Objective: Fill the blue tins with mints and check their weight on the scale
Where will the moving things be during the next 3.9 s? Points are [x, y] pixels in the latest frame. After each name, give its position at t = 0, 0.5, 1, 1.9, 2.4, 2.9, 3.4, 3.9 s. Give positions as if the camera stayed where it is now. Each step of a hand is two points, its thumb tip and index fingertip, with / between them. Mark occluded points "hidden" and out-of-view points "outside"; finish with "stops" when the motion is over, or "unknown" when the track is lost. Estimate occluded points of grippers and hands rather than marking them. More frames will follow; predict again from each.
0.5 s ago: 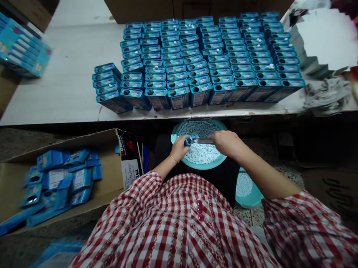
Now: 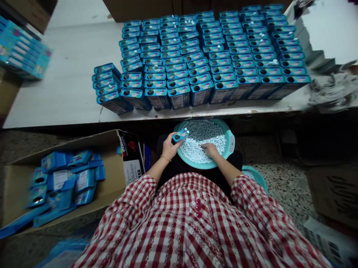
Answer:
metal scoop: [196, 144] [196, 146] [205, 142] [195, 144] [203, 142] [198, 140] [213, 138] [197, 147]
blue mint tin: [180, 137] [185, 139] [192, 139] [179, 136] [187, 137] [192, 140] [188, 139] [179, 137]
left hand: [182, 141]/[179, 134] [183, 143]/[183, 135] [189, 144]/[192, 135] [180, 140]/[178, 133] [186, 142]/[186, 134] [187, 145]/[192, 136] [186, 143]/[187, 135] [181, 140]/[178, 133]
right hand: [203, 150]/[199, 147] [202, 151]/[198, 149] [217, 144]/[209, 144] [202, 149]/[197, 148] [214, 146]/[207, 144] [206, 142]/[206, 143] [224, 142]/[218, 141] [204, 150]/[199, 149]

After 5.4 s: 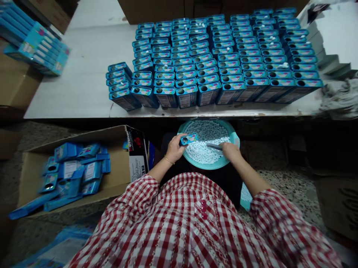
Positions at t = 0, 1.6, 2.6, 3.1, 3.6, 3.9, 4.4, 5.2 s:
metal scoop: [214, 147] [213, 151] hidden hidden [213, 145] [213, 147] [213, 142] [197, 145]
blue mint tin: [189, 140] [127, 117] [124, 76] [123, 62] [122, 65] stops
blue mint tin: [125, 145] [125, 145] [125, 145] [125, 145] [125, 145] [125, 146] [142, 156] [176, 151]
short row of blue tins: [120, 82] [120, 82] [118, 51] [121, 39] [123, 41] stops
left hand: [186, 145]/[187, 136] [132, 121]/[123, 111] [133, 87]/[129, 58] [131, 70]/[117, 39] [117, 154]/[108, 146] [133, 142]/[127, 141] [141, 153]/[137, 139] [174, 153]/[173, 144]

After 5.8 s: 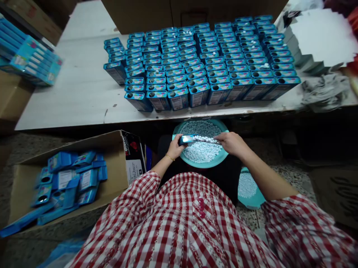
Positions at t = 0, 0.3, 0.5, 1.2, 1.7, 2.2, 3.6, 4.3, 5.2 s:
metal scoop: [205, 139] [202, 139] [204, 137] [194, 146] [200, 137] [210, 136] [200, 137] hidden [201, 136]
blue mint tin: [186, 141] [188, 141] [186, 141] [173, 139] [183, 140] [180, 138] [183, 140] [176, 137] [183, 140]
left hand: [187, 145]/[184, 137] [187, 146]/[186, 138] [186, 146]/[185, 138] [175, 144]/[168, 137] [182, 144]/[181, 136] [179, 143]/[176, 136] [182, 144]/[181, 137] [177, 142]/[171, 135] [183, 144]/[181, 137]
right hand: [220, 142]/[213, 142] [214, 138]/[211, 141] [215, 138]/[212, 141] [201, 149]/[198, 147] [215, 139]/[209, 140] [221, 139]/[215, 138] [213, 137]/[209, 139] unknown

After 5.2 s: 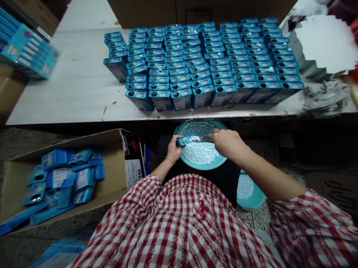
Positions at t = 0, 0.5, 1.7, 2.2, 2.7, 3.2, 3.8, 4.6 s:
metal scoop: [203, 138] [215, 140] [188, 136] [210, 132] [209, 136] [204, 151] [202, 143] [213, 144]
blue mint tin: [183, 141] [187, 139] [194, 140] [196, 144] [199, 151] [176, 146] [182, 142] [192, 139]
left hand: [184, 145]/[182, 137] [190, 145]/[183, 137] [197, 149]/[193, 139] [194, 144]/[191, 136] [204, 170]/[197, 138] [183, 157]/[176, 136] [188, 152]/[180, 132] [196, 149]/[192, 131]
right hand: [218, 140]/[214, 141] [229, 143]/[220, 139] [194, 147]/[193, 141] [206, 143]/[205, 141] [202, 149]/[202, 145] [210, 152]/[207, 149] [211, 149]/[206, 143] [224, 150]/[222, 144]

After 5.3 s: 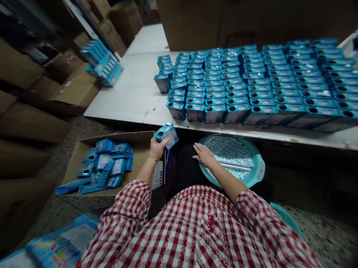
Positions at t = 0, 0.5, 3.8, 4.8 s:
metal scoop: [233, 167] [236, 165] [227, 168] [222, 163]
blue mint tin: [167, 136] hidden [157, 96] [157, 96]
blue mint tin: hidden hidden [129, 155] [184, 181]
right hand: [195, 156]/[193, 147] [222, 165]/[220, 161] [236, 172]/[233, 169] unknown

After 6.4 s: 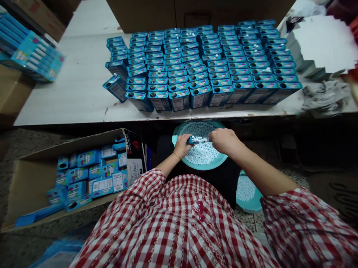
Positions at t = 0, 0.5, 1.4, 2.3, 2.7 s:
metal scoop: [202, 139] [211, 141] [200, 138] [193, 145] [204, 141]
blue mint tin: [191, 140] [181, 136] [185, 138] [181, 137] [180, 136]
left hand: [192, 145]/[193, 137] [182, 141]/[178, 134] [187, 142]/[187, 134] unknown
right hand: [216, 139]/[212, 141] [224, 144]/[219, 143] [216, 140]/[210, 140] [201, 149]/[197, 149] [214, 145]/[209, 144]

